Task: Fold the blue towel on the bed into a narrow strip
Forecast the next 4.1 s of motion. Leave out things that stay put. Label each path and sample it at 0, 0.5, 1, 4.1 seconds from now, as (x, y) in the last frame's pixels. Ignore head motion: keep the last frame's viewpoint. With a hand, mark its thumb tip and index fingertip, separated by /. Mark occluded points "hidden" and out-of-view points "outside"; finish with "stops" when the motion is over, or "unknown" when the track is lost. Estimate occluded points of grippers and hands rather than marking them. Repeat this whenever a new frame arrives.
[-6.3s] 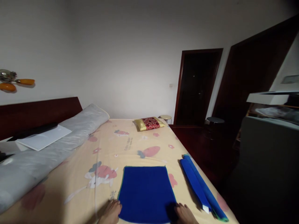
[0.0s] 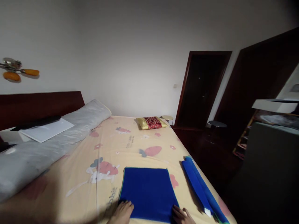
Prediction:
right hand: outside/(170, 218) (180, 219)/(172, 212) unknown

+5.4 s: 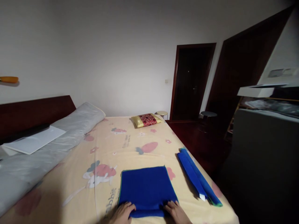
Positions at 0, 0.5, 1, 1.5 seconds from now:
left hand: (127, 220)/(136, 211) (127, 214)/(131, 201) (133, 222)/(145, 205) (125, 213)/(129, 198)
right hand: (170, 218)/(162, 210) (174, 213)/(167, 200) outside/(152, 214) (172, 215)/(166, 196)

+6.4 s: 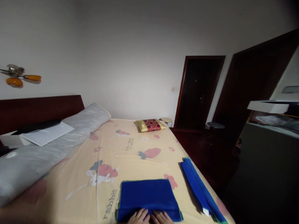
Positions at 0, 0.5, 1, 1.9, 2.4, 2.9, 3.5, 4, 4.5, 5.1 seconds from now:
left hand: (144, 223)/(149, 216) (129, 214)/(129, 200) outside/(142, 210) (128, 214)/(134, 207) unknown

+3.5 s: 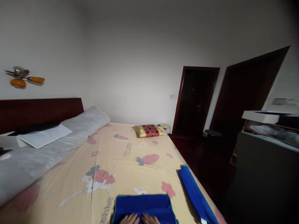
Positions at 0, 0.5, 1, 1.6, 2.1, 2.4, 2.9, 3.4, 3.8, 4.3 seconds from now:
blue towel with green trim: (143, 208) (143, 209) (143, 211) (143, 211) (144, 217) stops

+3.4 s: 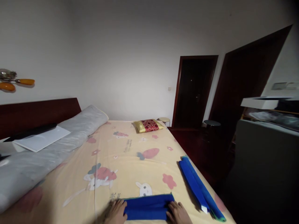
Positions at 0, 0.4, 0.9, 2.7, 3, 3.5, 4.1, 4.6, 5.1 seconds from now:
left hand: (124, 215)/(128, 207) (120, 204)/(121, 206) (118, 204)/(120, 203) (119, 204)/(120, 209) (118, 203)/(119, 205) (118, 205)/(119, 199) (119, 205)/(119, 199) outside/(147, 212) (128, 223)/(135, 204)
right hand: (168, 212)/(167, 211) (172, 204)/(171, 208) (171, 204)/(170, 201) (170, 197)/(170, 197) (171, 197)/(171, 196) (171, 195)/(171, 194) (172, 200)/(172, 195) outside/(148, 210) (168, 219)/(161, 205)

